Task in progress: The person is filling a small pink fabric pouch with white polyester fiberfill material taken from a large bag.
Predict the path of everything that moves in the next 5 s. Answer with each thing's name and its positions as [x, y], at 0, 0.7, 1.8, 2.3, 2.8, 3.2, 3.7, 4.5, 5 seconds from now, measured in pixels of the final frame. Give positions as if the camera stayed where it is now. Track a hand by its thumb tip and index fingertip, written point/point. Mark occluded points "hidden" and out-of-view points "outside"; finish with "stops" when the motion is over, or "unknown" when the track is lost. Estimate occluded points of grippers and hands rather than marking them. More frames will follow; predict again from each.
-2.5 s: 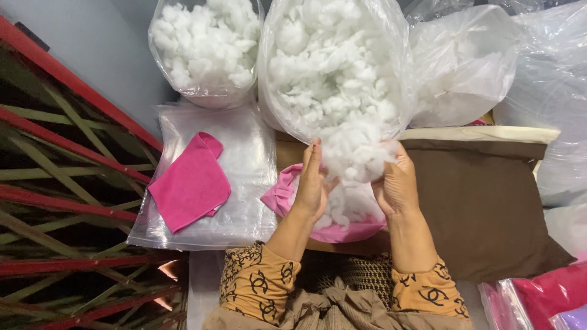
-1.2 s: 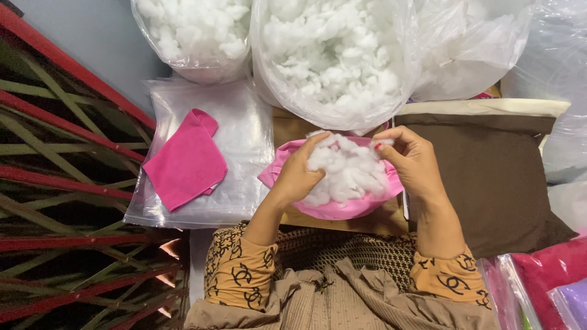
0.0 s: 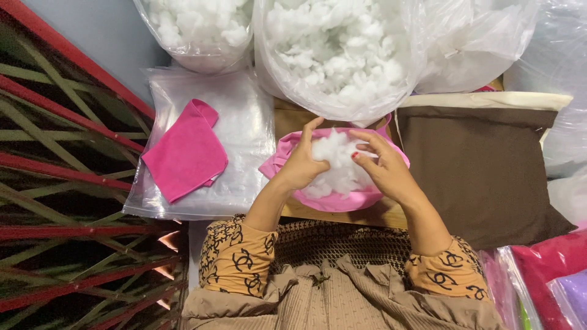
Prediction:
clump of white fiberfill: [338, 163] [342, 162] [296, 149] [293, 150] [323, 158] [339, 161] [343, 164] [342, 164] [337, 164]
left hand: [329, 170]/[325, 118] [321, 158]/[319, 120] [292, 138]/[284, 115] [285, 137]/[277, 118] [319, 144]/[313, 124] [343, 154]/[341, 132] [316, 148]/[318, 126] [315, 159]/[319, 135] [338, 154]/[337, 135]
right hand: [353, 157]/[349, 133] [398, 140]/[400, 135] [317, 169]/[306, 160] [307, 163]/[306, 147] [339, 146]/[333, 130] [355, 156]/[355, 144] [397, 156]/[392, 147] [383, 162]/[374, 151] [353, 155]/[350, 130]

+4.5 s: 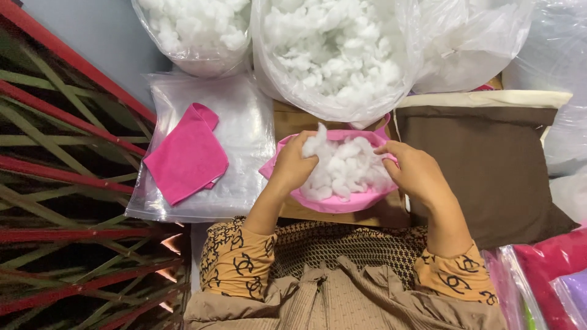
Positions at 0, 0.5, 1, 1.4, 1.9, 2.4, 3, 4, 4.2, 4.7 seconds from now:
clump of white fiberfill: [341, 165] [336, 164] [345, 165] [334, 166] [314, 160] [328, 159] [349, 163] [330, 162] [320, 165] [331, 158]
left hand: [315, 160]/[319, 137] [337, 155]/[336, 136] [329, 163]/[334, 128] [319, 163]/[328, 124] [298, 141]/[290, 115] [339, 146]/[326, 123] [334, 155]/[334, 137] [307, 138]/[308, 124] [308, 136]/[307, 122] [321, 146]/[326, 128]
right hand: [382, 163]/[374, 151] [351, 155]/[348, 131] [376, 140]/[377, 133] [352, 160]/[346, 147] [330, 180]/[327, 162] [328, 169]/[330, 138] [379, 144]/[382, 123] [363, 151]/[355, 133] [339, 185]/[330, 162] [337, 162]/[337, 135]

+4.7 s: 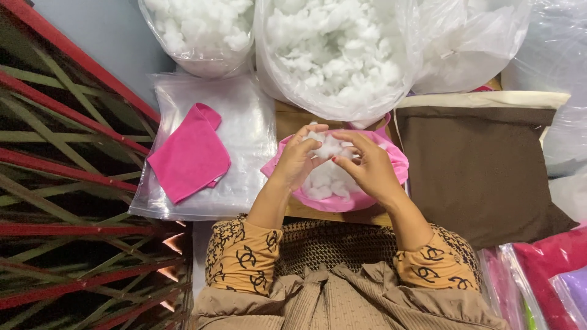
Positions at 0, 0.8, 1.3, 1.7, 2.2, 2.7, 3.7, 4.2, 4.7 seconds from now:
light pink fabric pouch: [337, 171] [337, 171] [337, 171] [337, 171] [343, 170] [342, 166] [340, 158] [338, 167] [332, 159]
clump of white fiberfill: [330, 156] [346, 160] [338, 164] [338, 170] [342, 164] [344, 161] [344, 158] [343, 168] [335, 154]
left hand: [320, 144]/[325, 127] [310, 141]/[315, 124] [338, 189]/[340, 161] [322, 186]/[329, 157] [289, 167]/[284, 166] [297, 149]/[289, 152] [265, 157]/[265, 139] [285, 151]/[276, 144] [261, 153]/[274, 148]
right hand: [336, 159]/[335, 133] [415, 136]/[415, 127] [348, 188]/[344, 160] [363, 192]/[351, 164] [322, 189]/[315, 172] [392, 160]/[403, 162] [407, 159]/[394, 139] [405, 168]/[395, 130] [412, 159]/[397, 137]

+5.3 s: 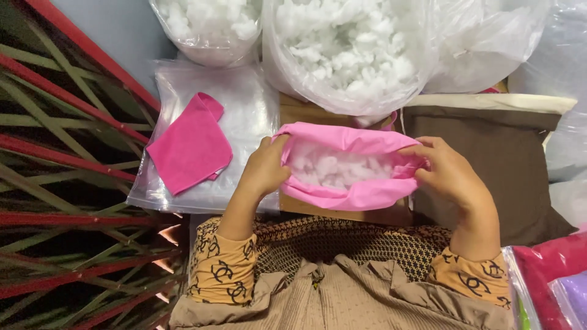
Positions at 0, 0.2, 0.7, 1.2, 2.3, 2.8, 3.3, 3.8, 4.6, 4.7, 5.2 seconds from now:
light pink fabric pouch: [349, 166] [344, 166] [345, 160] [349, 148] [351, 165] [337, 168] [348, 180] [332, 164] [330, 156] [328, 166] [331, 165]
clump of white fiberfill: [341, 168] [340, 165] [342, 158] [343, 150] hidden hidden hidden hidden hidden hidden hidden
left hand: [283, 169]/[292, 134] [296, 167]/[295, 142] [286, 149]/[288, 124] [280, 141]/[284, 118] [288, 196]/[284, 155] [272, 181]/[274, 174] [269, 145]/[274, 140] [269, 184]/[268, 181] [334, 145]/[325, 126] [335, 146]/[327, 129] [331, 147]/[319, 131]
right hand: [418, 172]/[399, 155] [387, 161]/[380, 149] [396, 161]/[389, 128] [411, 152]/[403, 132] [440, 172]/[423, 165] [419, 182]/[415, 167] [453, 172]/[440, 160] [392, 200]/[386, 188] [340, 146]/[345, 131] stops

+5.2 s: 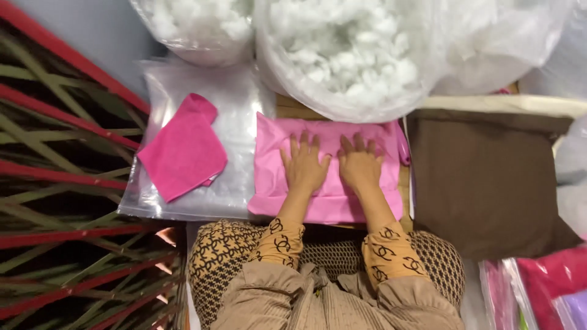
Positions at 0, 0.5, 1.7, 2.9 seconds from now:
light pink fabric pouch: [328, 170] [326, 168] [328, 165] [311, 167]
left hand: [328, 152]/[316, 135] [301, 154]/[292, 144] [304, 140]/[301, 128] [288, 145]/[277, 126]
right hand: [340, 146]/[342, 132] [310, 155]/[307, 146] [312, 126]/[310, 123] [299, 161]/[299, 143]

